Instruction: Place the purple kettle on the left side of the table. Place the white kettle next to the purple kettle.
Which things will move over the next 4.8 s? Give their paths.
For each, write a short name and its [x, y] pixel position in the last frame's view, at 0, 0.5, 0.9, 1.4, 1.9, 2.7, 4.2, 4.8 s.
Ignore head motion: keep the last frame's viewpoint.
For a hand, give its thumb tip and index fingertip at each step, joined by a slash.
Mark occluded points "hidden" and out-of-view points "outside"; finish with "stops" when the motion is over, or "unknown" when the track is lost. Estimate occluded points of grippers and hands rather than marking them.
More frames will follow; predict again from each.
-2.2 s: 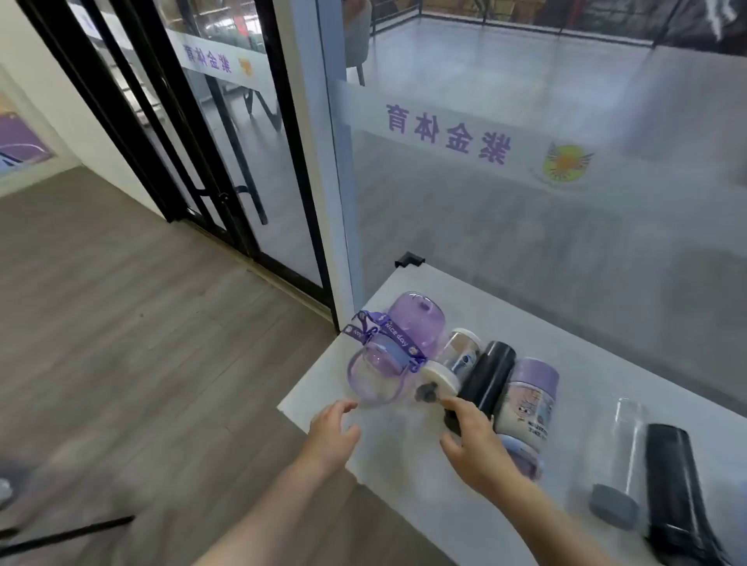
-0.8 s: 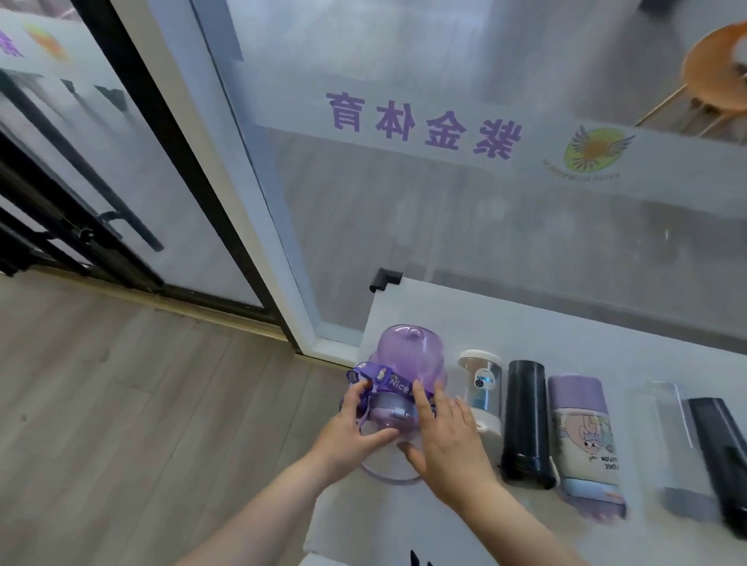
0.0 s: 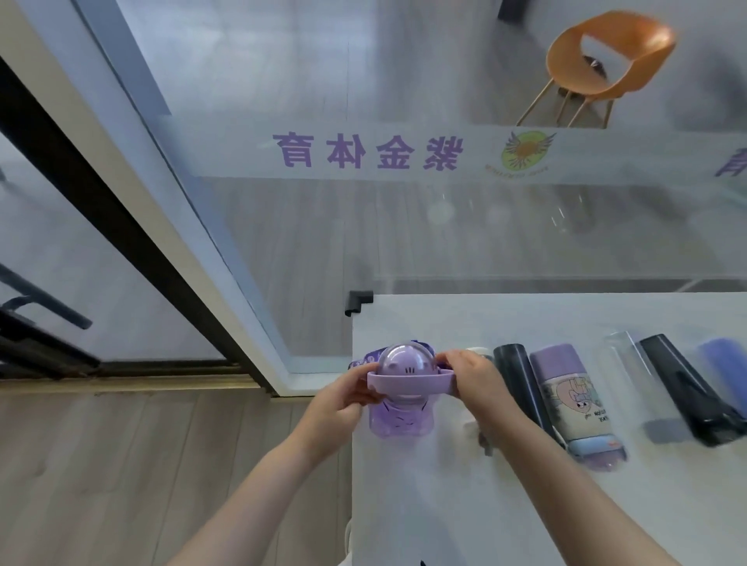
translucent purple kettle with handle and strap: [405, 387] [403, 381] [412, 356] [410, 297] [406, 283] stops
white-lidded kettle with straw: [476, 425] [476, 425] [476, 425] [476, 425] [476, 425] [476, 425] [486, 377] [492, 358]
left hand: [355, 409]/[381, 371] [378, 375]/[384, 360] [392, 346]/[392, 333] [397, 313]/[387, 281] [394, 302]/[384, 266] [403, 360]/[399, 330] [414, 432]/[403, 400] [412, 433]/[402, 400]
right hand: [448, 359]/[432, 363] [446, 415]/[429, 367] [440, 350]/[434, 343] [437, 277]/[427, 284] [434, 259]/[424, 266] [491, 357]/[492, 335] [491, 409]/[477, 373] [504, 354]/[507, 330]

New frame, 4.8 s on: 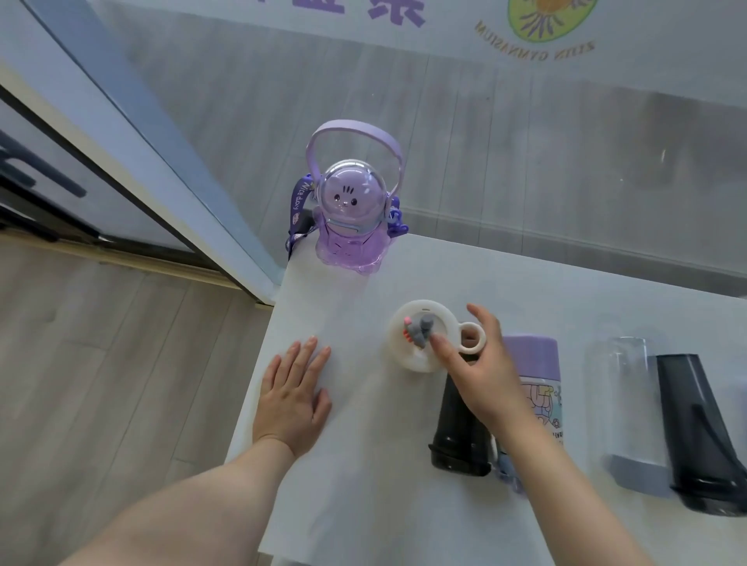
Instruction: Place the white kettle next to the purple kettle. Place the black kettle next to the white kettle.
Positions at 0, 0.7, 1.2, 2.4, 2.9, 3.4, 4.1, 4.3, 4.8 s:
white-lidded kettle with straw: [420, 336] [427, 296] [435, 237] stops
black kettle with domed lid: [462, 422] [462, 422] [462, 422] [454, 396] [440, 387] [459, 359] [458, 352] [459, 342] [504, 271]
right hand: [435, 335]/[463, 303] [418, 319]/[457, 267] [427, 257]/[456, 202] [478, 432]/[440, 385] [439, 411]/[454, 346] [430, 390]/[488, 321] [446, 370]/[449, 308] [445, 366]/[473, 301] [502, 279]/[537, 227]

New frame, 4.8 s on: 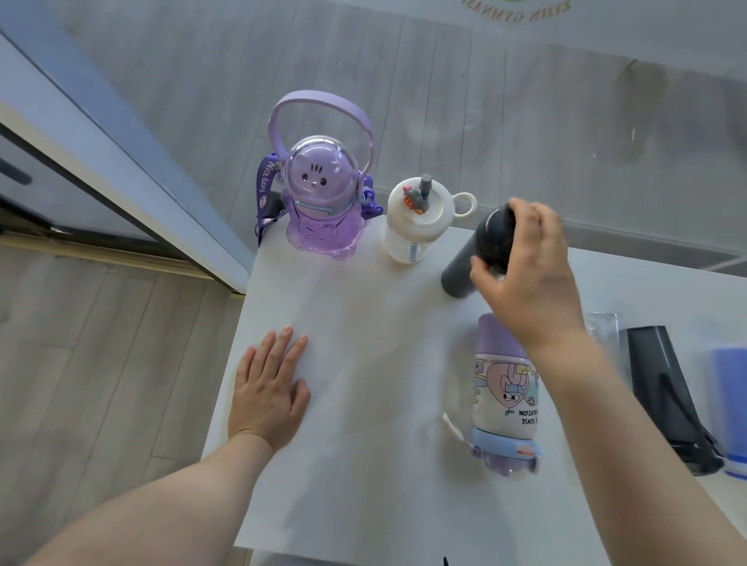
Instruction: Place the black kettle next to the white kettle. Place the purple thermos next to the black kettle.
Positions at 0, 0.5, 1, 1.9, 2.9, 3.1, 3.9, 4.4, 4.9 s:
black kettle with domed lid: [481, 251] [483, 219] stops
purple cartoon thermos: [507, 394] [507, 394] [507, 394] [507, 394] [554, 418] [569, 409] [582, 349] [568, 317] [566, 244]
left hand: [298, 379]/[300, 340] [298, 380]/[299, 340] [298, 380]/[299, 340] [430, 425]/[419, 383] [552, 449]/[535, 410] [593, 438]/[558, 393] [628, 326]/[600, 316] [460, 380]/[423, 343] [442, 386]/[423, 351]
right hand: [479, 259]/[514, 204] [481, 221]/[517, 162] [483, 223]/[526, 164] [540, 447]/[556, 390] [587, 459]/[579, 420] [612, 433]/[577, 429] [602, 387]/[633, 313] [575, 347]/[624, 291] [575, 239]/[632, 200]

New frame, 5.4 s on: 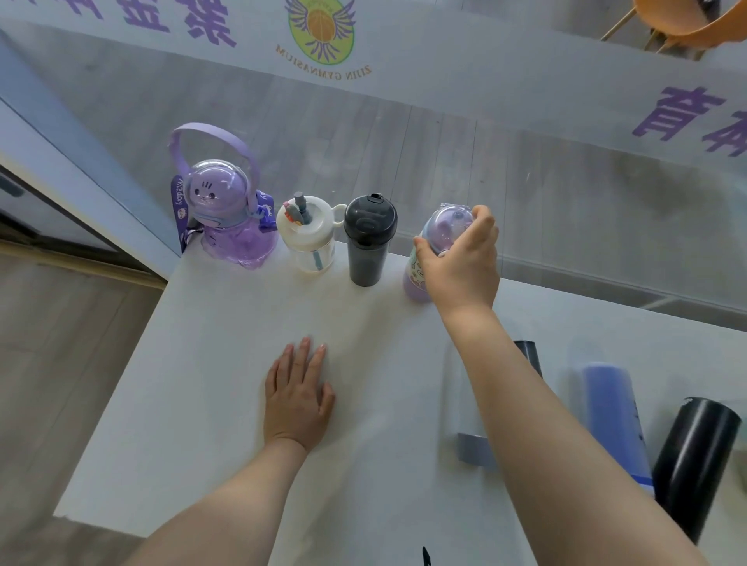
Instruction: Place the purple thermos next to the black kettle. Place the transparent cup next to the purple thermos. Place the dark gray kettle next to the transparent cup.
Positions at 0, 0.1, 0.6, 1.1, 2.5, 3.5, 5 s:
transparent cup with gray lid: [472, 411] [472, 411] [472, 411] [474, 395] [506, 260] stops
dark gray kettle with wrist strap: [529, 355] [529, 355] [529, 355] [529, 355] [529, 355] [531, 410] [630, 447]
left hand: [324, 387]/[320, 354] [323, 387]/[319, 354] [323, 387]/[318, 353] [324, 388]/[319, 352] [323, 387]/[318, 352] [323, 390]/[318, 354] [603, 434]/[569, 422]
right hand: [417, 237]/[472, 211] [414, 237]/[475, 205] [468, 354]/[472, 322] [498, 410]/[449, 379] [484, 276]/[508, 268] [526, 391]/[539, 357] [622, 491]/[622, 414]

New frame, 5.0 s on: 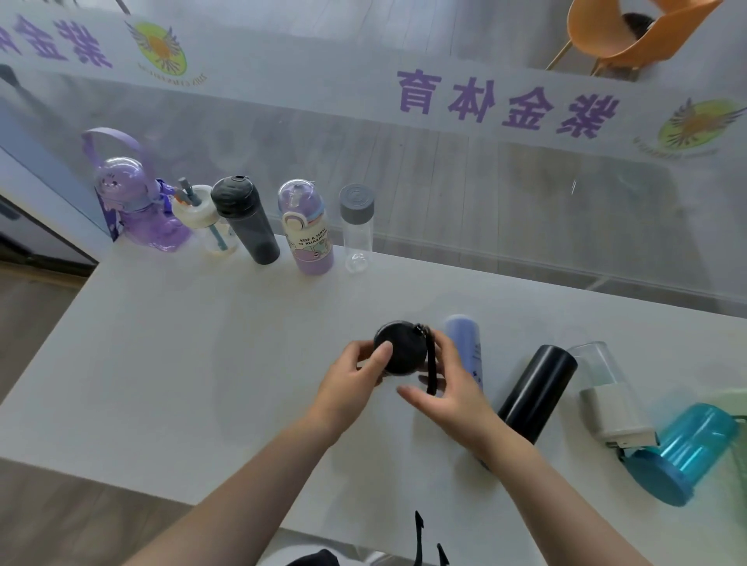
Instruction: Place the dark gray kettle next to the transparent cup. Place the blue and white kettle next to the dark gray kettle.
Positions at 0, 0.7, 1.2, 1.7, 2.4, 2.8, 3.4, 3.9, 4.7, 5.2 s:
dark gray kettle with wrist strap: [400, 349] [400, 298] [403, 247] [403, 234] stops
blue and white kettle: [465, 348] [465, 348] [465, 348] [465, 348] [465, 348] [465, 348] [438, 370] [423, 336] [467, 284] [466, 244]
left hand: [391, 345]/[386, 347] [308, 360]/[299, 339] [297, 369]/[297, 343] stops
right hand: [397, 388]/[416, 333] [386, 319]/[411, 288] [396, 265]/[416, 233] [396, 251]/[416, 218] [407, 271]/[444, 226] [466, 353]/[449, 331] [466, 408]/[431, 356] [421, 361]/[441, 316] [438, 305]/[462, 289] [442, 265]/[468, 251]

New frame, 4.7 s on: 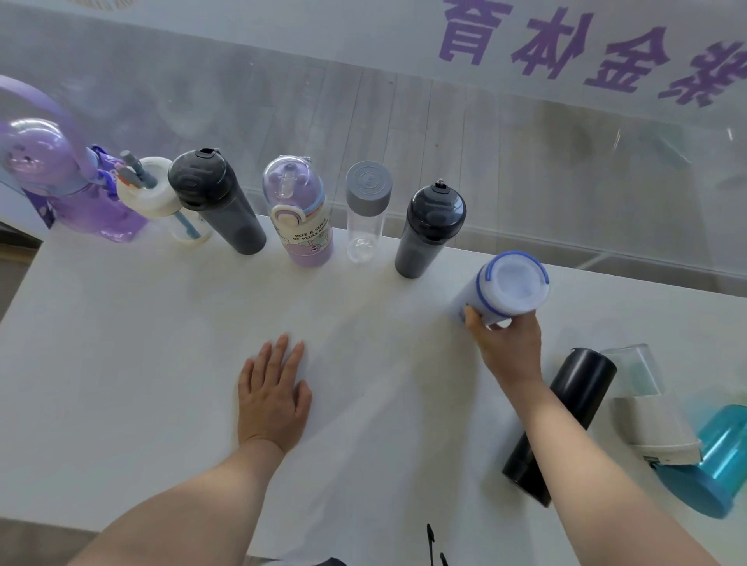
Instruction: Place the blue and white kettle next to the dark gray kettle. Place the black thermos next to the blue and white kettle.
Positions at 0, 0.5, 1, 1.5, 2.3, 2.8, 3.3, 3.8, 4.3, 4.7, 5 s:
blue and white kettle: [504, 289] [503, 237] [504, 235] [499, 240] stops
black cylindrical thermos: [563, 420] [563, 420] [563, 420] [563, 420] [563, 420] [561, 425] [552, 419] [552, 401] [633, 398] [617, 403] [609, 381]
left hand: [300, 385]/[298, 348] [299, 386]/[297, 349] [299, 387]/[297, 350] [300, 387]/[298, 350] [407, 418]/[388, 378] [441, 433]/[425, 392] stops
right hand: [467, 312]/[494, 291] [470, 261]/[500, 242] [469, 259]/[499, 239] [489, 336]/[516, 306] [598, 474]/[559, 415] [578, 446]/[546, 411] [560, 424]/[535, 396] [548, 424]/[546, 376] [581, 426]/[598, 391] [569, 432]/[573, 402] [559, 414]/[565, 392]

